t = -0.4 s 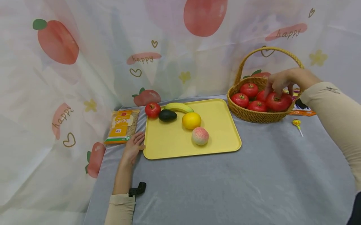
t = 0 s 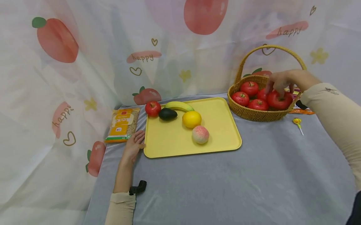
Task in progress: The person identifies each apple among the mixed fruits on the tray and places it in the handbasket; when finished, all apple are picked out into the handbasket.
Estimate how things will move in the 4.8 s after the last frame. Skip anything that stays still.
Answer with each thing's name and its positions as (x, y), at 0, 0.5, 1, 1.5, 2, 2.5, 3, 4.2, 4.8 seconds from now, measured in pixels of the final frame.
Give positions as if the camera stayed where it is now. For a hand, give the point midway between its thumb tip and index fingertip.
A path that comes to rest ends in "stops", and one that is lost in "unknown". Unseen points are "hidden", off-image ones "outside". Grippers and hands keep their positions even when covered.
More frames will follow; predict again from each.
right hand: (279, 95) (265, 85) (241, 86) (223, 88) (213, 87) (209, 88) (204, 90) (189, 95) (180, 98)

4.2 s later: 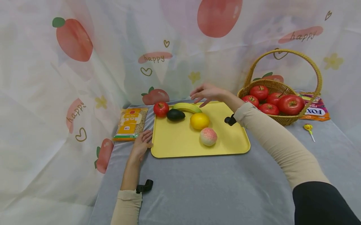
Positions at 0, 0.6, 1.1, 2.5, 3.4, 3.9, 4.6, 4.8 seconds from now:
right hand: (198, 96) (189, 100) (181, 98) (171, 103) (169, 106) (168, 102) stops

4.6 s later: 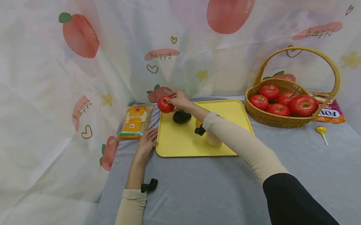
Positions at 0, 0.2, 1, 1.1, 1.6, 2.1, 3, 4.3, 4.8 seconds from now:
small red apple: (166, 104) (166, 104) (170, 102) (170, 102) (172, 102) (176, 103) (182, 104) (195, 103) (200, 102)
right hand: (174, 99) (174, 100) (177, 97) (178, 97) (181, 98) (184, 98) (190, 98) (203, 98) (208, 97)

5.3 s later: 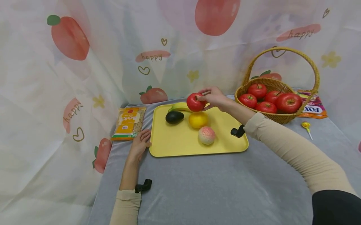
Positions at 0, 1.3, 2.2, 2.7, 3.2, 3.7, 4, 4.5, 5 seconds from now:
small red apple: (196, 102) (215, 98) (230, 94) (239, 92) (244, 90) (251, 90) (256, 90) (259, 89) (263, 90)
right hand: (204, 97) (223, 93) (240, 88) (249, 86) (255, 85) (261, 84) (264, 85) (269, 84) (272, 85)

